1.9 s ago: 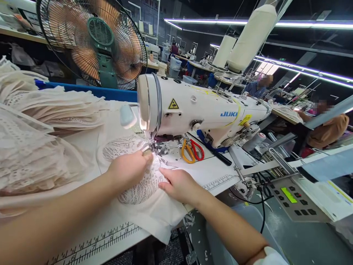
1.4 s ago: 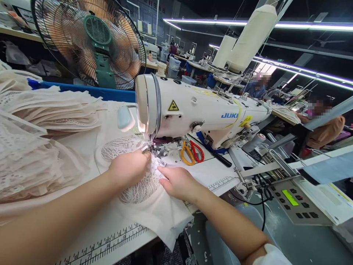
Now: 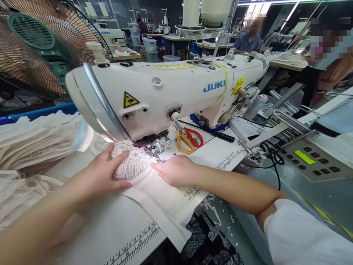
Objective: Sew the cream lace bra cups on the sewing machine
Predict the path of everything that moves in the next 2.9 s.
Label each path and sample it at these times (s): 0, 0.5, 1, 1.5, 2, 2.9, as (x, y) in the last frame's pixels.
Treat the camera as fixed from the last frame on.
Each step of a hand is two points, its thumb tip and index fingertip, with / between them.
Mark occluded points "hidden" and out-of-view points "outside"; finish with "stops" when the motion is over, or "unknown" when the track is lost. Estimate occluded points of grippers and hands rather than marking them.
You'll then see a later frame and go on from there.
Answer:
cream lace bra piece: (138, 171) (137, 170) (134, 166) (143, 167) (133, 163) (126, 152)
left hand: (127, 180)/(123, 152) (122, 169)/(116, 150) (122, 162)/(113, 153) (138, 166)/(137, 158) (160, 199)/(165, 189) (141, 175)/(153, 174)
right hand: (163, 175)/(154, 168) (158, 174)/(154, 167) (156, 173)/(154, 168) (171, 181)/(167, 177) (176, 188)/(171, 186) (167, 171)/(155, 167)

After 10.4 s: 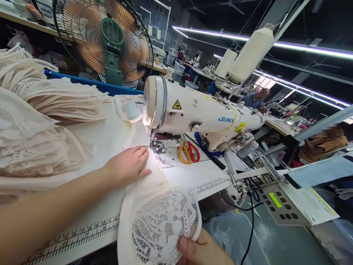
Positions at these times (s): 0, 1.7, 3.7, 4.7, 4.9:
cream lace bra piece: (157, 213) (154, 202) (128, 192) (129, 188) (129, 185)
left hand: (149, 169)/(147, 152) (149, 173)/(149, 166) (145, 173)/(155, 170) (147, 174)/(156, 171) (147, 167)/(155, 167)
right hand: (179, 243)/(159, 228) (176, 251)/(139, 235) (130, 218)/(130, 208) (167, 174)/(159, 171) (166, 174)/(155, 164)

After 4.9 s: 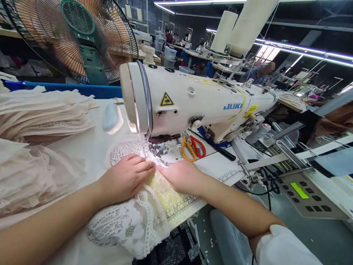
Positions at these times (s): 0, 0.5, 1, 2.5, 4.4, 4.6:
cream lace bra piece: (131, 199) (125, 186) (125, 184) (141, 187) (139, 165) (139, 164)
left hand: (148, 176)/(158, 173) (139, 159)/(150, 161) (134, 155)/(143, 157) (140, 163)/(146, 160) unknown
right hand: (170, 179)/(158, 169) (167, 178)/(155, 160) (157, 183)/(160, 176) (161, 180)/(158, 179) (159, 173)/(154, 161) (163, 174)/(161, 173)

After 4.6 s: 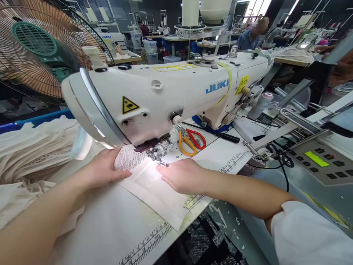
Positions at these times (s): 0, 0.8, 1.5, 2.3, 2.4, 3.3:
cream lace bra piece: (139, 173) (143, 168) (134, 161) (126, 154) (125, 151) (120, 159)
left hand: (128, 169)/(123, 151) (129, 155)/(127, 157) (154, 186)/(159, 181) (142, 171)/(147, 167) (140, 167)/(145, 164) (94, 173)/(89, 168)
right hand: (164, 178)/(164, 176) (176, 188)/(173, 186) (166, 182)/(162, 176) (156, 184)/(155, 166) (159, 188)/(160, 172) (169, 186)/(161, 180)

